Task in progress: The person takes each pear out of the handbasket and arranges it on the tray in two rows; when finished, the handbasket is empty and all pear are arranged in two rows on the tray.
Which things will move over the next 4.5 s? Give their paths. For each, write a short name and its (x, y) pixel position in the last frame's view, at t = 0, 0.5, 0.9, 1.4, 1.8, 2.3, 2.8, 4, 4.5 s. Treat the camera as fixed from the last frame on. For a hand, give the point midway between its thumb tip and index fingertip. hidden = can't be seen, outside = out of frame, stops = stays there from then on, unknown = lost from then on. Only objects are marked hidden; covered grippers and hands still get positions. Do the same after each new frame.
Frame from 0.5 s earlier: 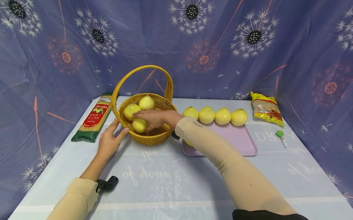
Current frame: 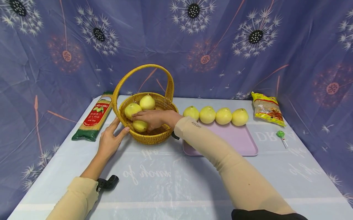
yellow pear: (140, 125) (140, 126) (140, 126) (142, 124) (144, 118) (151, 112) (162, 110) (198, 114) (209, 121)

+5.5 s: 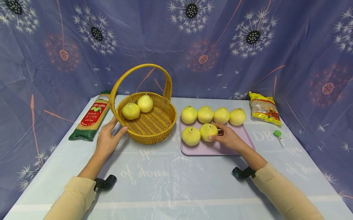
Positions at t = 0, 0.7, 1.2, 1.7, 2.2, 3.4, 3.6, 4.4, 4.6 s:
right hand: (211, 131) (213, 130) (216, 121) (203, 112) (175, 103) (136, 103) (132, 105) (127, 100) (126, 102)

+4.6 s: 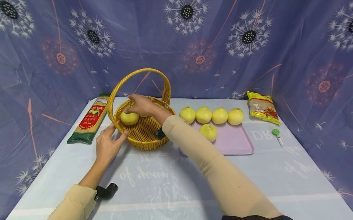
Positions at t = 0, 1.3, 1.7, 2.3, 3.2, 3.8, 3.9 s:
yellow pear: (130, 117) (127, 121) (127, 123) (128, 123) (132, 107) (147, 103) (151, 103)
right hand: (124, 104) (123, 119) (122, 121) (123, 121) (128, 104) (145, 99) (148, 99)

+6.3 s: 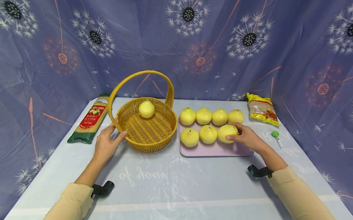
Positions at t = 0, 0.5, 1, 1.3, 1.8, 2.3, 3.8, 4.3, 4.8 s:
right hand: (229, 130) (227, 131) (227, 131) (230, 126) (217, 115) (184, 109) (143, 96) (144, 98) (143, 101)

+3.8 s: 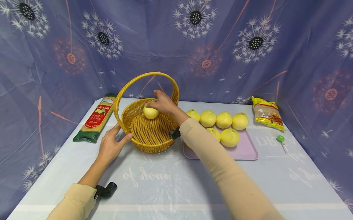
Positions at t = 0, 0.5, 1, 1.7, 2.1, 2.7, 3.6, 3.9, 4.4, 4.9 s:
yellow pear: (151, 111) (151, 111) (150, 111) (146, 114) (143, 120) (142, 122) (151, 110) (163, 108) (188, 109) (217, 113)
right hand: (148, 97) (150, 99) (148, 102) (143, 110) (140, 115) (138, 119) (149, 107) (161, 103) (188, 104) (218, 108)

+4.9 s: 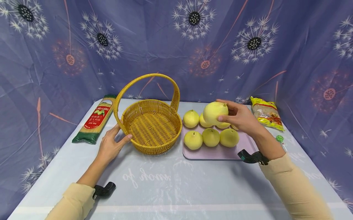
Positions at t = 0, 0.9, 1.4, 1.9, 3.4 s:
yellow pear: (216, 114) (252, 133) (250, 138) (248, 140) (248, 140)
right hand: (217, 109) (257, 130) (254, 135) (252, 137) (252, 137)

